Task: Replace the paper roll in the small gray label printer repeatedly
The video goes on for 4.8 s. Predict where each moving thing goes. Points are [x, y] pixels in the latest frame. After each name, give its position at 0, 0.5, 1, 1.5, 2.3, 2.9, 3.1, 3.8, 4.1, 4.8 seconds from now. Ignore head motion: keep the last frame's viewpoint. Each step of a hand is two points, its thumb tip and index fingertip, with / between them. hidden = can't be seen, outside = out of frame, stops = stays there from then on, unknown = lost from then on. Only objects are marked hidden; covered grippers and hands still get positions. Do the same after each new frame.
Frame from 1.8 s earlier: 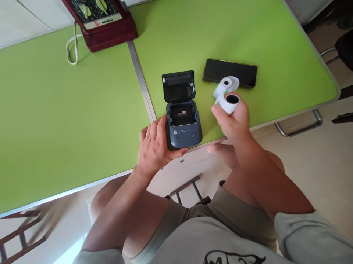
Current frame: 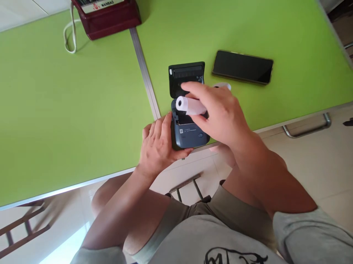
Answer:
white paper roll with narrow core: [191, 106] [189, 117] [191, 117] hidden hidden hidden hidden [192, 116] [191, 114] [195, 108]
left hand: [194, 147]/[171, 113] [195, 150]/[182, 118] [192, 150]/[186, 127] [192, 149]/[186, 125] [194, 148]/[181, 117] [194, 149]/[176, 115] [196, 150]/[178, 117] [196, 148]/[172, 112] stops
right hand: [196, 107]/[181, 99] [196, 117]/[195, 125] [208, 91]/[211, 61] [200, 108]/[218, 116] [196, 115]/[221, 117] [201, 113]/[217, 126] [200, 116]/[217, 126] [202, 97]/[215, 101] [194, 105]/[194, 107] [199, 114]/[194, 99]

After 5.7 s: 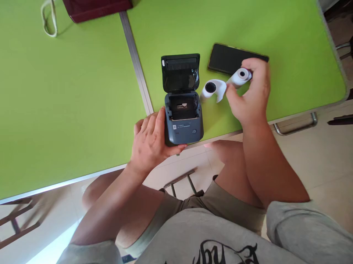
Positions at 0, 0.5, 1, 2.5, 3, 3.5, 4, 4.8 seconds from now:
white paper roll with wide black core: [209, 90] [209, 91] [209, 99] [183, 98] [182, 113] [184, 113] hidden hidden
left hand: [189, 145]/[164, 108] [189, 148]/[165, 108] [191, 150]/[164, 109] [189, 145]/[165, 109] [189, 145]/[177, 113] [188, 147]/[180, 121] [189, 146]/[177, 113] [135, 82]/[131, 111]
right hand: [227, 87]/[239, 68] [199, 101]/[200, 80] [202, 106]/[203, 91] [180, 104]/[188, 101] [187, 119]/[189, 121] [200, 93]/[201, 66] [180, 108]/[177, 90] [200, 86]/[192, 89]

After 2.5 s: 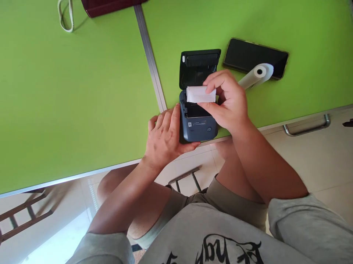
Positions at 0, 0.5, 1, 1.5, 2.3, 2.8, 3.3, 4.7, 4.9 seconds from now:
white paper roll with wide black core: [201, 95] [198, 110] [199, 109] hidden hidden hidden hidden hidden hidden
left hand: [202, 142]/[178, 106] [201, 142]/[190, 110] [200, 144]/[193, 118] [201, 143]/[191, 110] [159, 77]/[150, 107] [162, 95]/[150, 111] [147, 83]/[145, 113] [180, 118]/[178, 126] [179, 117]/[178, 126]
right hand: [196, 101]/[203, 97] [204, 116]/[204, 118] [218, 90]/[219, 61] [196, 105]/[193, 86] [219, 83]/[208, 86] [218, 84]/[207, 89] [217, 85]/[207, 88] [217, 95]/[220, 107] [217, 93]/[220, 107]

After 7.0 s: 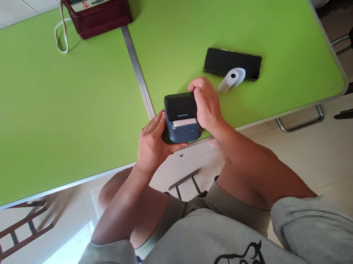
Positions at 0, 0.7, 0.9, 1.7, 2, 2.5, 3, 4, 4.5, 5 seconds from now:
white paper roll with wide black core: hidden [183, 113] [183, 113] [183, 111] [216, 91] [204, 94] [196, 91] stops
white paper roll with narrow core: [229, 80] [229, 80] [229, 80] [229, 80] [229, 80] [229, 80] [230, 79] [182, 102] [181, 103] [182, 111]
right hand: [198, 87]/[188, 96] [186, 100]/[188, 89] [190, 75]/[198, 80] [188, 114]/[178, 103] [209, 91]/[209, 87] [200, 103]/[199, 87] [221, 90]/[234, 61] [186, 105]/[179, 94] [189, 107]/[183, 104] [192, 107]/[185, 111]

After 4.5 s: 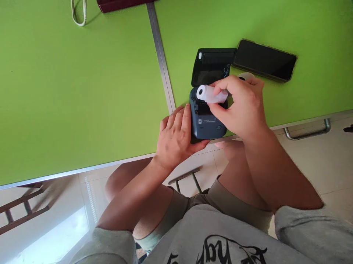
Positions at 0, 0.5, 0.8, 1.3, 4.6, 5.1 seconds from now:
white paper roll with narrow core: [212, 94] [212, 103] [208, 106] [211, 107] hidden hidden
left hand: [212, 139]/[188, 105] [212, 138]/[188, 104] [209, 138]/[201, 108] [207, 139]/[205, 119] unknown
right hand: [214, 101]/[212, 97] [218, 101]/[211, 104] [209, 114]/[209, 122] [224, 89]/[231, 71] unknown

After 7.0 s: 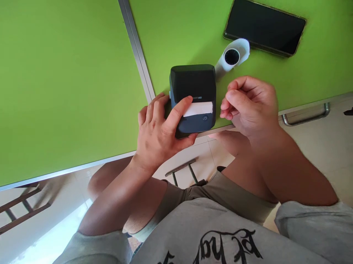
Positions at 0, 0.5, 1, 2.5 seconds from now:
left hand: [195, 132]/[187, 98] [196, 133]/[185, 96] [202, 136]/[174, 88] unknown
right hand: [217, 89]/[228, 97] [263, 56]/[222, 93] [231, 74]/[233, 102] [225, 54]/[247, 64]

